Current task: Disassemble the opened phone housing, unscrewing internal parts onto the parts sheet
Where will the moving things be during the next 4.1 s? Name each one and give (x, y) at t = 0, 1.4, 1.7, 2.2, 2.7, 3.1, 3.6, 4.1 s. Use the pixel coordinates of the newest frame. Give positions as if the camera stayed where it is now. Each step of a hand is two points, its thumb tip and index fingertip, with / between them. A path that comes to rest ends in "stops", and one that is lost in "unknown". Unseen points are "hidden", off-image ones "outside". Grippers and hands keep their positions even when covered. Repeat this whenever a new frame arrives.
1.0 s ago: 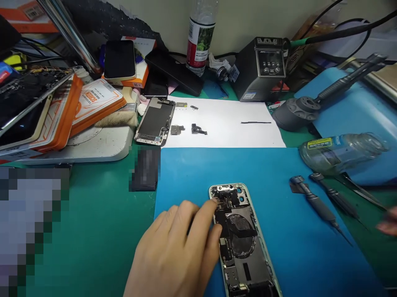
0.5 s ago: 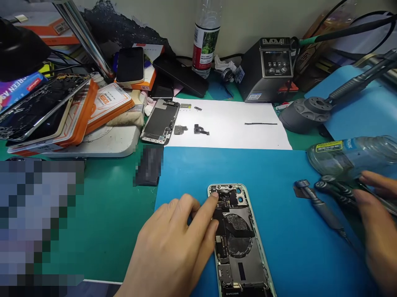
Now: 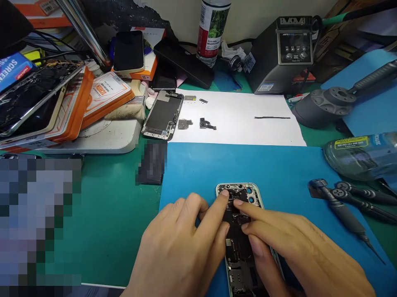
left hand: (213, 215)/(224, 196) (205, 215)/(213, 220) (214, 218)/(225, 195) (214, 215)/(223, 195) (212, 213)/(222, 195) (213, 212)/(225, 194) (212, 215)/(228, 196) (213, 212)/(225, 194)

